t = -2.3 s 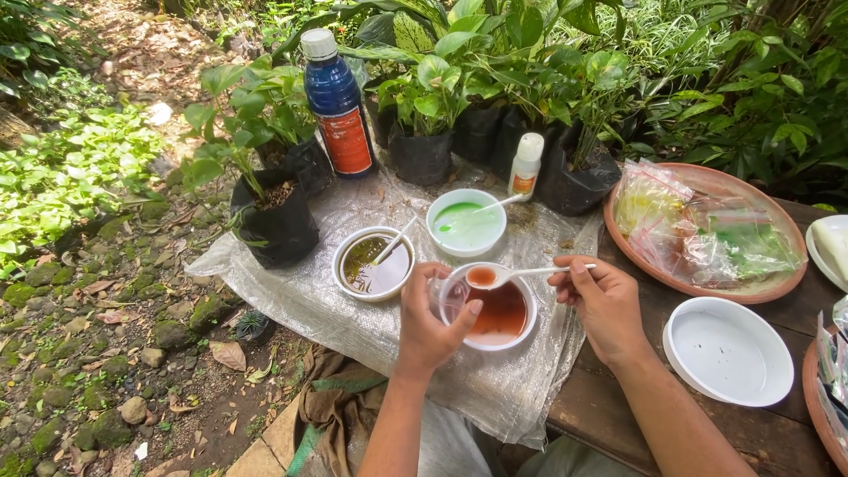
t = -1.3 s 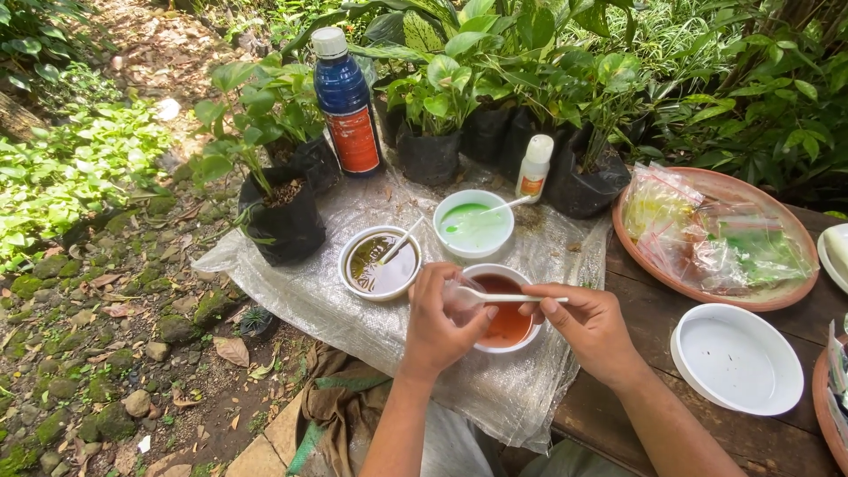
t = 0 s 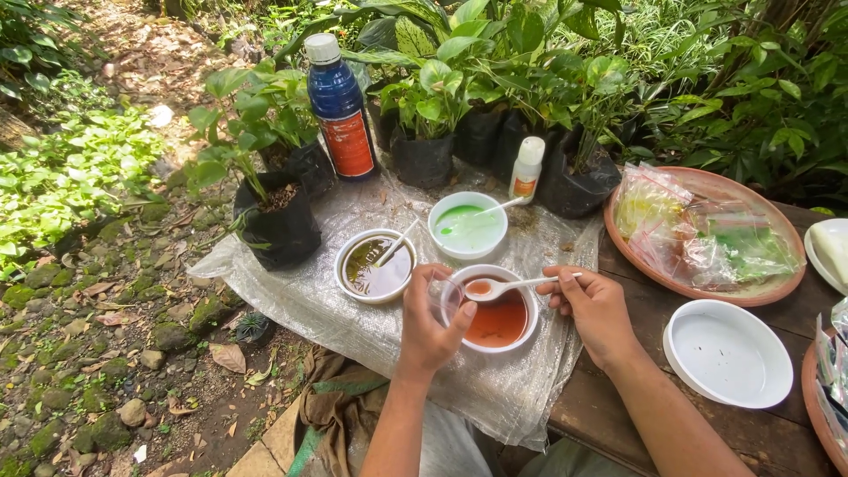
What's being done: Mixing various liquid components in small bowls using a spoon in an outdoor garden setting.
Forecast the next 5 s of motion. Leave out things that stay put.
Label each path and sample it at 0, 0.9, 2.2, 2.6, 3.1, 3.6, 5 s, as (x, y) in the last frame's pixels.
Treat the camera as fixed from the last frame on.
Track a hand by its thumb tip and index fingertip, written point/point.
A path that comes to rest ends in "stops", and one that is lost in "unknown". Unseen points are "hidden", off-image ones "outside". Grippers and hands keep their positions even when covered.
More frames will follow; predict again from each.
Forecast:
white plastic spoon: (514, 285) (497, 291) (513, 285) (516, 281) (517, 278) (489, 299) (511, 280)
right hand: (562, 271)/(544, 270) (549, 282)/(529, 280) (563, 270)/(544, 270) (568, 267)/(549, 268) (581, 265)/(558, 265) (533, 303)/(514, 289) (565, 267)/(545, 267)

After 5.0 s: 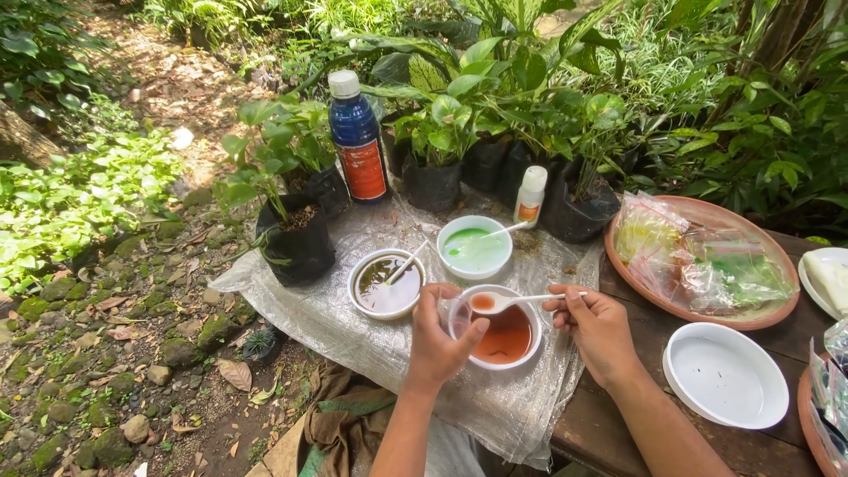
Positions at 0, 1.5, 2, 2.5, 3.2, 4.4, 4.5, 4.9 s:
white plastic spoon: (519, 299) (526, 308) (524, 319) (517, 316) (516, 310) (513, 294) (508, 301) (492, 311)
left hand: (491, 326)/(461, 305) (478, 314)/(459, 296) (481, 315)/(456, 301) (488, 321)/(456, 304) stops
right hand: (570, 288)/(551, 288) (570, 293)/(555, 294) (547, 320)/(540, 313) (544, 320)/(534, 313) (546, 314)/(539, 309) (550, 298)/(541, 294) (543, 308)/(536, 298) (527, 318)/(523, 307)

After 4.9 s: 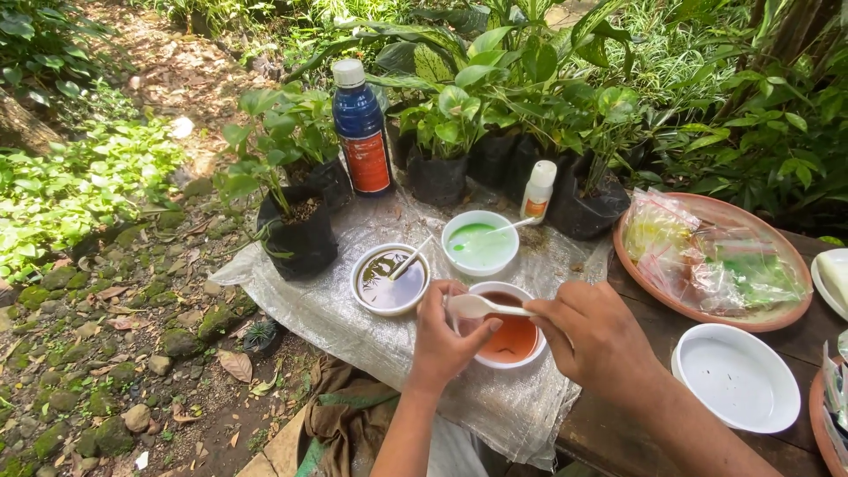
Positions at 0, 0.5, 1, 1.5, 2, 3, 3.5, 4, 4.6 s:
white plastic spoon: (500, 309) (528, 311) (523, 311) (523, 307) (529, 290) (519, 276) (526, 311) stops
left hand: (500, 322)/(464, 296) (491, 314)/(463, 301) (491, 315)/(464, 301) (493, 318)/(460, 299) (498, 320)/(465, 297) (494, 317)/(465, 296) (496, 322)/(454, 296) (479, 310)/(454, 294) (473, 304)/(454, 287)
right hand: (535, 316)/(532, 305) (559, 310)/(549, 307) (550, 310)/(541, 309) (551, 307)/(543, 306) (563, 301)/(556, 292) (560, 285)/(552, 277) (556, 314)/(548, 314) stops

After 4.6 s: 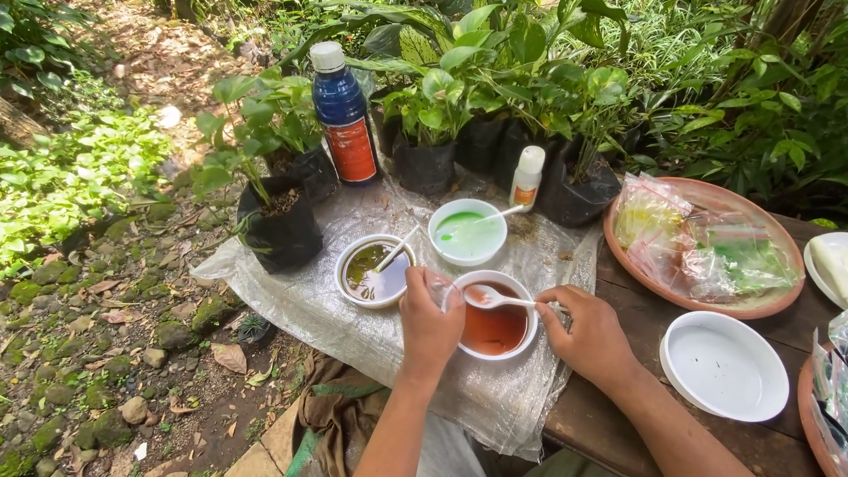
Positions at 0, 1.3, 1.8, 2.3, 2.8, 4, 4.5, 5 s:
white plastic spoon: (511, 301) (512, 299) (519, 296) (517, 281) (493, 291) (513, 301) (516, 297) (520, 289)
left hand: (459, 296)/(440, 279) (467, 295)/(443, 282) (482, 300)/(442, 285) (487, 315)/(453, 300) (482, 309)/(451, 287) (483, 308)/(454, 295) (482, 310)/(452, 295) (487, 319)/(454, 293)
right hand: (540, 303)/(535, 305) (540, 302)/(536, 301) (548, 298)/(541, 295) (554, 285)/(545, 283) (528, 302)/(525, 291) (540, 303)/(535, 302) (544, 299)/(538, 300) (553, 292)/(545, 289)

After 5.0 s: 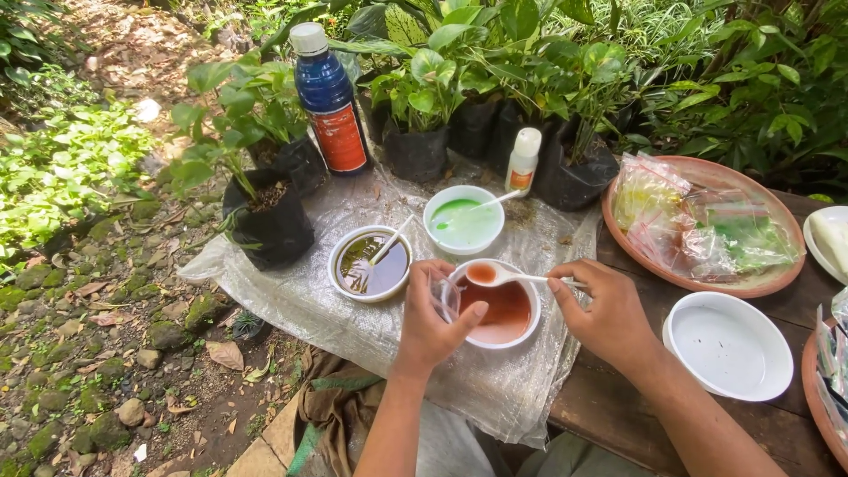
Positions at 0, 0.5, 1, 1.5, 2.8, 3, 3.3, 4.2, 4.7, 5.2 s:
white plastic spoon: (518, 277) (495, 281) (485, 283) (512, 282) (511, 289) stops
left hand: (485, 310)/(449, 284) (486, 310)/(454, 283) (482, 300)/(451, 275) stops
right hand: (552, 278)/(544, 276) (534, 283)/(527, 279) (514, 290)/(511, 278) (542, 285)/(537, 285) (535, 291)/(532, 291) (535, 291)/(532, 291) (536, 292)/(533, 293) (530, 291)/(533, 294) (531, 291)/(533, 271) (532, 289)/(537, 270)

